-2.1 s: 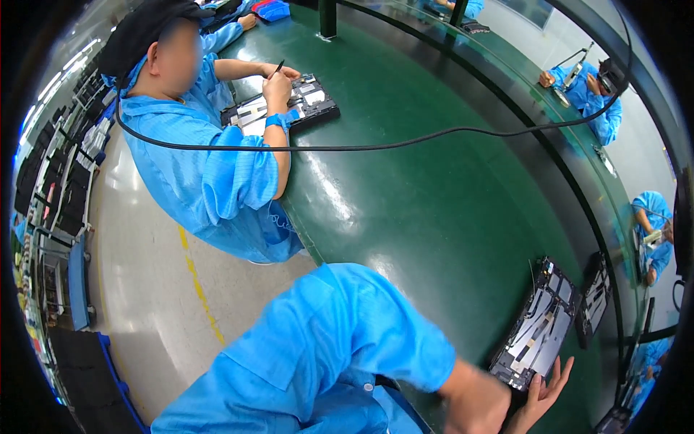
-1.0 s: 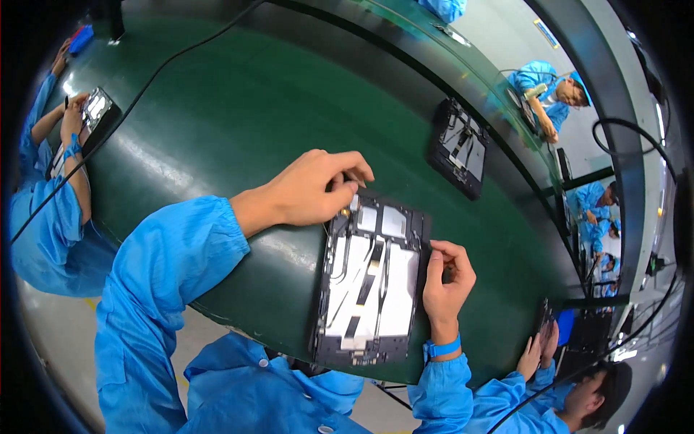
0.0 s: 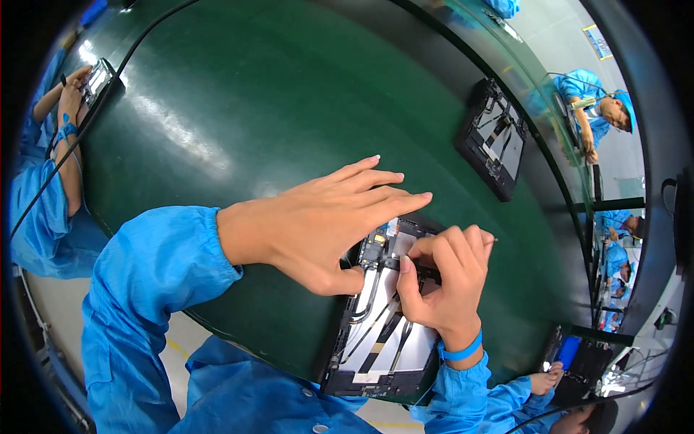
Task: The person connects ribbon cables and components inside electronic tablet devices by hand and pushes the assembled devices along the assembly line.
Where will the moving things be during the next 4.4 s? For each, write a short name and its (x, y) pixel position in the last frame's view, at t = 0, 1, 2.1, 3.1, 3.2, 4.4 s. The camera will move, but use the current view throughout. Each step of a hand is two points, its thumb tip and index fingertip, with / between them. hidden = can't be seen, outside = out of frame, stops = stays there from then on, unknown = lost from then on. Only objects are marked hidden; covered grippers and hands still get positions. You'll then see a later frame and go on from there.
opened tablet with exposed ribbon cables: (387, 309) (424, 323) (442, 346) (442, 315) (442, 315) (441, 308)
thin black antenna cable: hidden hidden hidden (433, 278) (433, 279) (425, 291)
left hand: (351, 268)/(423, 199) (401, 287)/(457, 225) (422, 292)/(492, 255) (408, 269)/(468, 220) (406, 268)/(467, 221) (383, 290)/(466, 245)
right hand: (407, 265)/(417, 258) (448, 275)/(459, 283) (462, 292)/(473, 302) (448, 290)/(462, 299) (448, 292)/(463, 300) (442, 301)/(461, 308)

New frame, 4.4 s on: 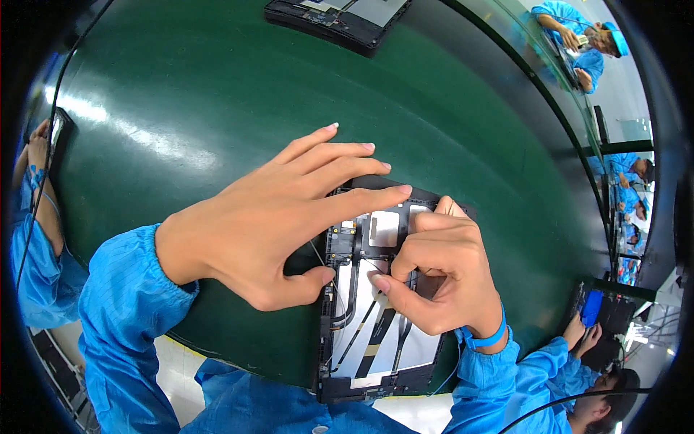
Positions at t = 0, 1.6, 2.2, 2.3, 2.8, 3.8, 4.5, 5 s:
thin black antenna cable: (358, 271) (367, 274) (370, 278) (369, 278) (393, 262) (434, 253) (440, 254) (445, 253)
left hand: (299, 278)/(403, 201) (285, 290)/(322, 271) (300, 297)/(331, 273) (303, 296)/(330, 270) (300, 269)/(328, 261) (373, 329)/(414, 286) (400, 273)/(422, 263) (403, 273)/(431, 263)
right hand: (386, 281)/(411, 289) (409, 296)/(425, 301) (409, 304)/(430, 302) (409, 305)/(430, 301) (436, 288)/(447, 287) (447, 248)/(452, 258) (447, 254)/(458, 265) (451, 254)/(461, 264)

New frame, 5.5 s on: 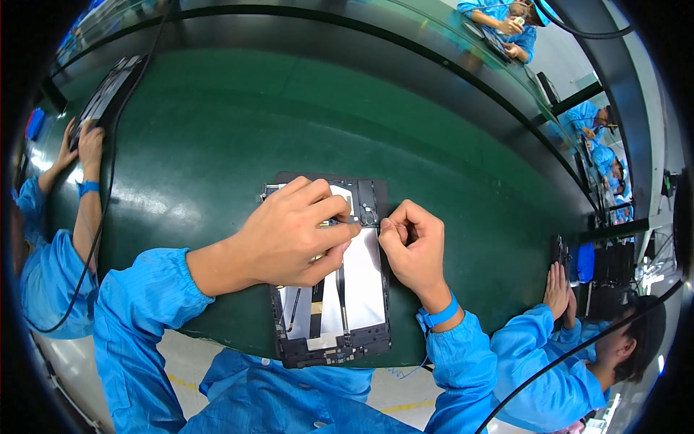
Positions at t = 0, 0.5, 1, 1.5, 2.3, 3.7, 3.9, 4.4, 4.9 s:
thin black antenna cable: (370, 226) (369, 226) (359, 213) (363, 219) stops
right hand: (381, 226)/(393, 234) (376, 221)/(384, 227) (356, 206)/(354, 197) (365, 224)/(355, 180) (369, 231)/(352, 198) (368, 228)/(357, 199) (369, 228)/(359, 198) (364, 218)/(365, 189) (369, 228)/(363, 194)

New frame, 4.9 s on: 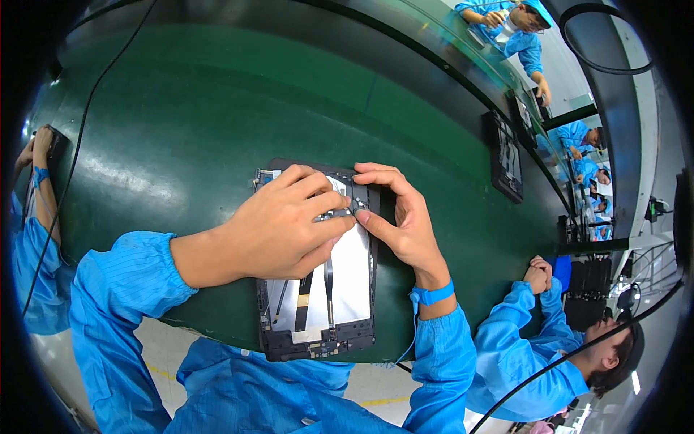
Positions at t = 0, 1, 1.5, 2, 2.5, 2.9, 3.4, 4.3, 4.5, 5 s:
opened tablet with exposed ribbon cables: (318, 266) (316, 264) (321, 265) (315, 263) (318, 256) (323, 259) (310, 252) (306, 249) stops
thin black antenna cable: (355, 206) (354, 204) (353, 204) (342, 198) (351, 197) hidden hidden hidden hidden (340, 190)
thin gray antenna cable: hidden hidden hidden hidden hidden hidden (278, 283) (270, 271) (269, 265) (246, 221)
left hand: (322, 239)/(346, 224) (324, 239)/(344, 225) (325, 248)/(347, 227) (303, 226)/(321, 218) (258, 163)/(270, 161) (259, 218)/(257, 212) (238, 315)/(244, 302) (236, 307)/(250, 295) (236, 295)/(250, 284) (231, 278)/(249, 268)
right hand: (359, 217)/(357, 182) (358, 218)/(351, 186) (363, 222)/(358, 187) (366, 222)/(357, 194) (366, 216)/(356, 192) (356, 211)/(358, 195) (289, 259)/(297, 251) (281, 247)/(287, 238) (282, 238)/(286, 233) (297, 258)/(267, 249)

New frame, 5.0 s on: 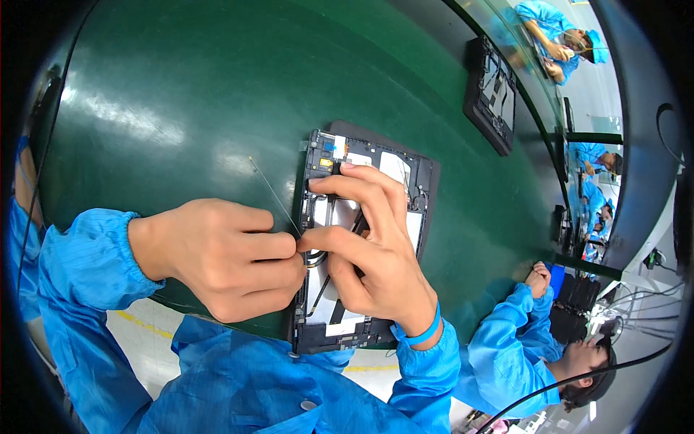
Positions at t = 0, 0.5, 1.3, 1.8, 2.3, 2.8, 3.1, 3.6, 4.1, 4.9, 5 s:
opened tablet with exposed ribbon cables: (358, 247) (360, 250) (364, 251) (365, 257) (372, 265) (364, 257) stops
thin gray antenna cable: (282, 206) (284, 211) (316, 205) (324, 214) (335, 231) (327, 222) (334, 224) (340, 232) (327, 249) (339, 293) (340, 293)
left hand: (261, 278)/(287, 269) (261, 277)/(289, 266) (256, 214)/(301, 203) (262, 222)/(305, 214) (270, 235)/(318, 233) (281, 224)/(301, 220) (293, 224)/(303, 213) (301, 235)/(310, 218) (291, 264)/(306, 264) (277, 311)/(298, 303) (277, 311)/(298, 302)
right hand: (343, 256)/(311, 247) (339, 252)/(325, 247) (350, 248)/(325, 239) (359, 258)/(326, 244) (362, 270)/(327, 250) (350, 270)/(317, 245) (348, 267)/(316, 244) (355, 258)/(340, 238) (346, 281)/(322, 270) (348, 285)/(373, 255) (351, 281)/(372, 252)

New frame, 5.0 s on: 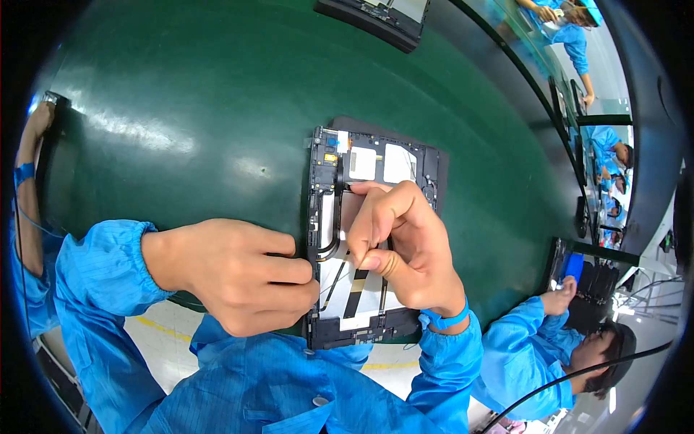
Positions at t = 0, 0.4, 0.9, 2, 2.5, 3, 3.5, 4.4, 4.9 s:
opened tablet with exposed ribbon cables: (365, 241) (364, 241) (373, 246) (380, 246) (379, 247) (380, 247) (382, 251) (372, 251) (377, 246)
thin gray antenna cable: (339, 278) (328, 250) (317, 234) (316, 217) (311, 209) (313, 215) (314, 197) (319, 192) (316, 198)
left hand: (276, 300)/(297, 290) (277, 301)/(295, 292) (276, 270)/(296, 263) (284, 256)/(307, 252) (280, 247)/(304, 244) (281, 245)/(303, 246) (275, 207)/(302, 204) (270, 224)/(315, 193) (294, 221)/(315, 200)
right hand: (349, 263)/(369, 231) (343, 240)/(349, 214) (332, 243)/(326, 216) (339, 215)/(327, 189) (325, 198)/(314, 178) (329, 203)/(320, 187) (333, 192)/(344, 146) (339, 190)/(334, 181) (397, 204)/(406, 188)

